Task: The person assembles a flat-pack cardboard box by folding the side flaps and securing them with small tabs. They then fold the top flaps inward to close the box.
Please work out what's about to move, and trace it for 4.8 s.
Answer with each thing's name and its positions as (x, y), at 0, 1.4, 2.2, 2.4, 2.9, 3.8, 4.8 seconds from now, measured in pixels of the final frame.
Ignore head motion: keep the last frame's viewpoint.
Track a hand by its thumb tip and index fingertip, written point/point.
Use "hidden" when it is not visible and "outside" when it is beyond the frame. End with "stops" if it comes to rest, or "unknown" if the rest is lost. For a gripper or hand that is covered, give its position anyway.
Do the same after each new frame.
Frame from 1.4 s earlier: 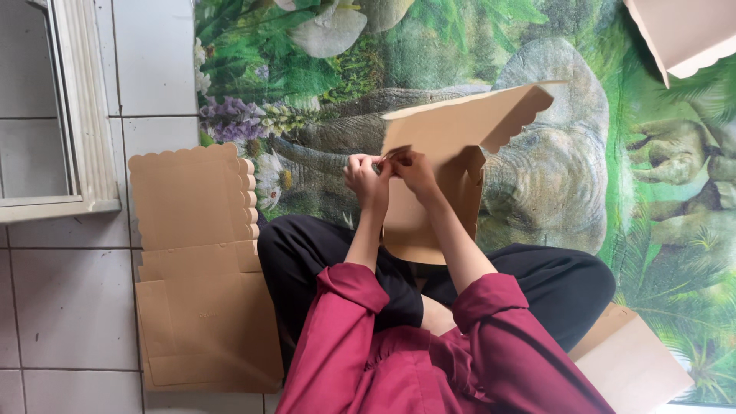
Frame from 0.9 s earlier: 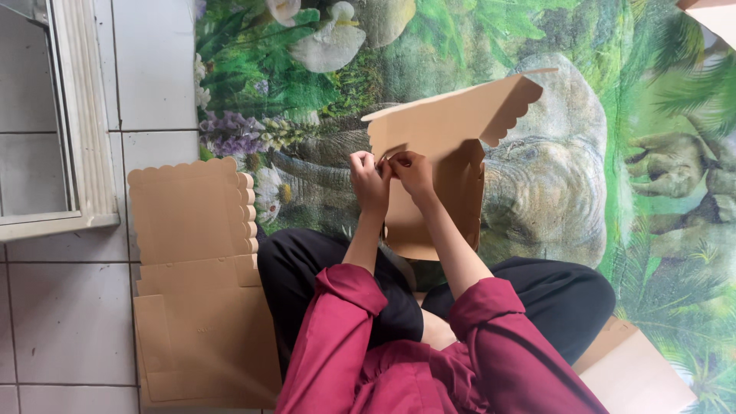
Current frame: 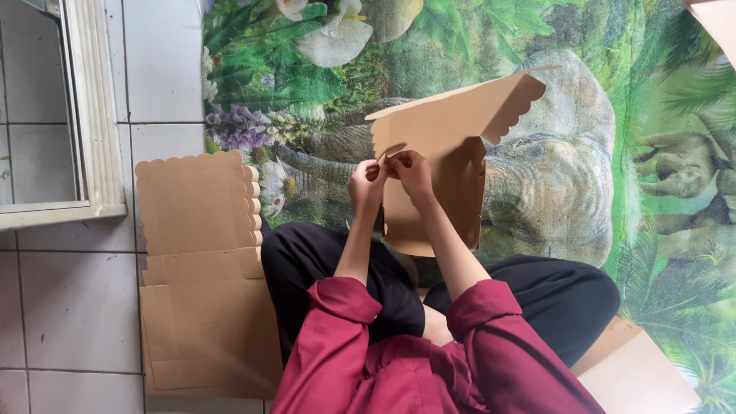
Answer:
left hand: (387, 165)/(378, 163) (382, 164)/(378, 163) (391, 163)/(385, 168) (388, 167)/(379, 173) (389, 171)/(380, 166) (392, 165)/(390, 179) (399, 195)/(395, 169)
right hand: (393, 159)/(394, 157) (389, 167)/(393, 160) (409, 189)/(389, 165) (406, 197)/(387, 166) (408, 201)/(390, 168) (411, 185)/(399, 167) (406, 196)/(392, 169)

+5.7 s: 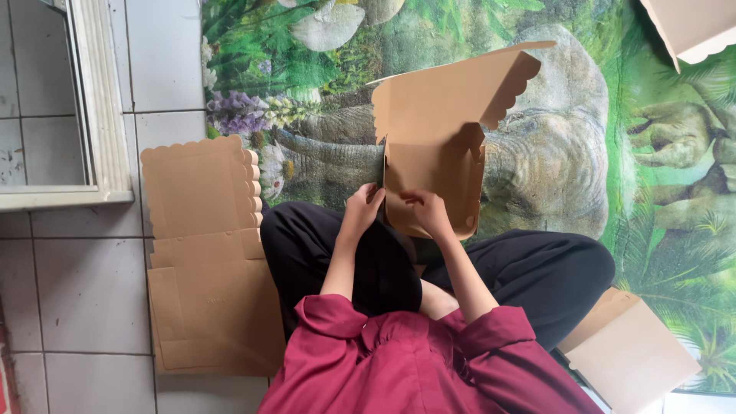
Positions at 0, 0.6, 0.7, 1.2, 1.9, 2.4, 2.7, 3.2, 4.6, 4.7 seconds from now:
brown cardboard box with scalloped lid: (439, 144) (436, 151) (434, 153) (435, 151) (439, 148) (434, 153) (435, 150) (430, 150) (421, 151) (419, 150)
left hand: (386, 188)/(377, 183) (380, 210)/(377, 206) (380, 211)/(376, 206) (382, 211)/(381, 207) (386, 213)/(381, 209) (386, 216)/(380, 211) (391, 218)/(383, 208) (466, 228)/(463, 222) stops
right hand: (418, 205)/(401, 192) (399, 237)/(384, 230) (402, 238)/(385, 230) (400, 236)/(381, 219) (471, 222)/(473, 222) (467, 231)/(475, 232) (463, 229)/(473, 228) (471, 230)/(469, 225) (472, 228)/(474, 221) (488, 217)/(486, 213)

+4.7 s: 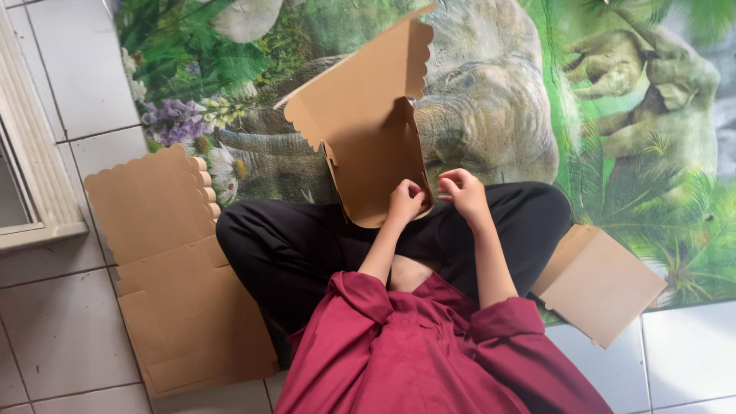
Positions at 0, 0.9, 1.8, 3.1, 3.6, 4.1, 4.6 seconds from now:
brown cardboard box with scalloped lid: (367, 127) (361, 128) (375, 132) (367, 136) (375, 151) (377, 144) (376, 142)
left hand: (423, 193)/(419, 190) (424, 192)/(423, 187) (384, 230)/(378, 221) (379, 221)/(378, 226) (381, 224)/(376, 223) (414, 137)/(407, 133) (413, 139)/(415, 138)
right hand: (441, 179)/(439, 176) (434, 196)/(434, 191) (423, 204)/(430, 201) (411, 127)/(417, 129) (414, 145)/(423, 149) (418, 150)/(427, 153) (428, 139)/(434, 133)

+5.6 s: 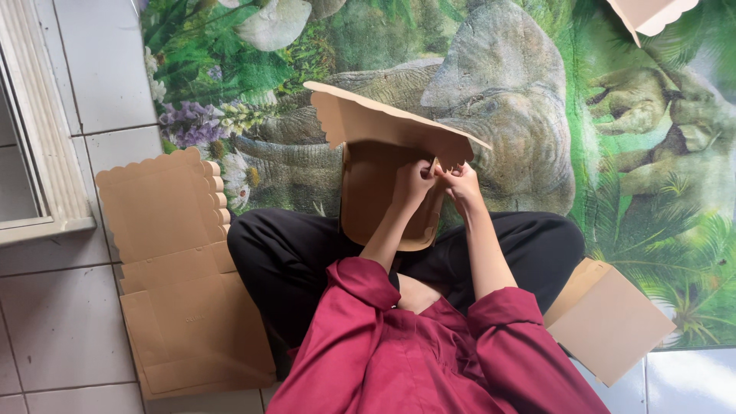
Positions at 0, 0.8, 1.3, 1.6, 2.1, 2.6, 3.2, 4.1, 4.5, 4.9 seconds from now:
brown cardboard box with scalloped lid: (393, 163) (390, 145) (389, 149) (381, 151) (378, 163) stops
left hand: (434, 174)/(433, 169) (442, 178)/(444, 147) (438, 182)/(426, 152) (434, 171)/(426, 146) (418, 160)/(414, 156) (420, 162)/(418, 158) (422, 167)/(420, 162) (424, 169)/(421, 167) (422, 171)/(418, 171) (424, 173)/(420, 173)
right hand: (434, 166)/(444, 160) (436, 142)/(438, 139) (433, 143)/(433, 140) (430, 151)/(432, 147) (417, 177)/(424, 170) (425, 170)/(428, 167) (432, 169)/(437, 165) (419, 163)/(431, 155) (420, 168)/(430, 159) (421, 167)/(435, 154)

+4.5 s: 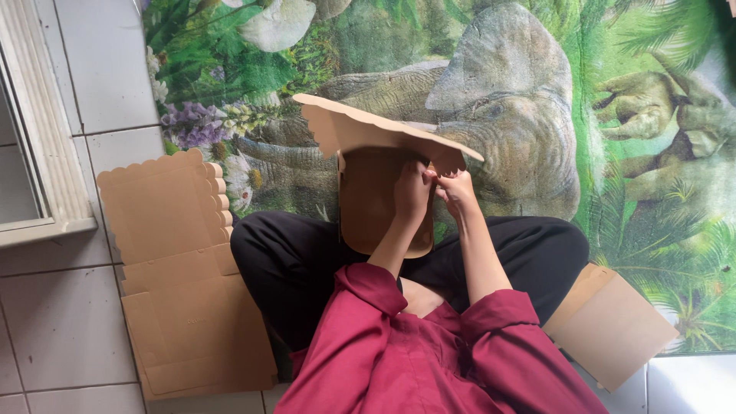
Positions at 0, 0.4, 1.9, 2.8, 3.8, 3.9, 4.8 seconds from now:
left hand: (428, 175)/(424, 175) (429, 177)/(425, 177) (431, 173)/(427, 166) (435, 173)/(431, 167) (431, 166)/(428, 160) (431, 169)/(428, 162) (435, 180)/(437, 173)

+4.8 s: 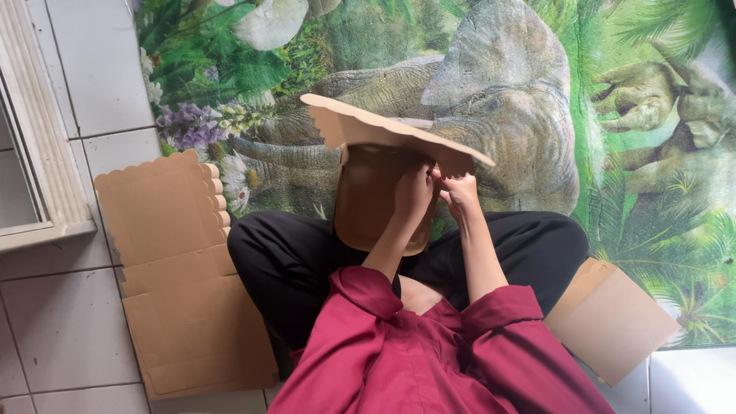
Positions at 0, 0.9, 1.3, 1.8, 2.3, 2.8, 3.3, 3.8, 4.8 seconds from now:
brown cardboard box with scalloped lid: (389, 169) (415, 139) (415, 145) (419, 149) (428, 162) (414, 148) (422, 157) (415, 157) (394, 125)
left hand: (430, 177)/(432, 170) (395, 210)/(399, 196) (394, 210)/(389, 201) (395, 210)/(387, 197) (384, 202)/(374, 204) (403, 199)/(383, 199) (412, 214)/(407, 221) (408, 216)/(406, 225) (378, 219)/(383, 213)
right hand: (429, 169)/(441, 161) (399, 250)/(406, 256) (389, 191)/(389, 186) (404, 196)/(406, 196) (401, 202)/(401, 203) (391, 200)/(390, 200) (406, 205)/(404, 209) (401, 213)/(400, 210) (420, 184)/(422, 184)

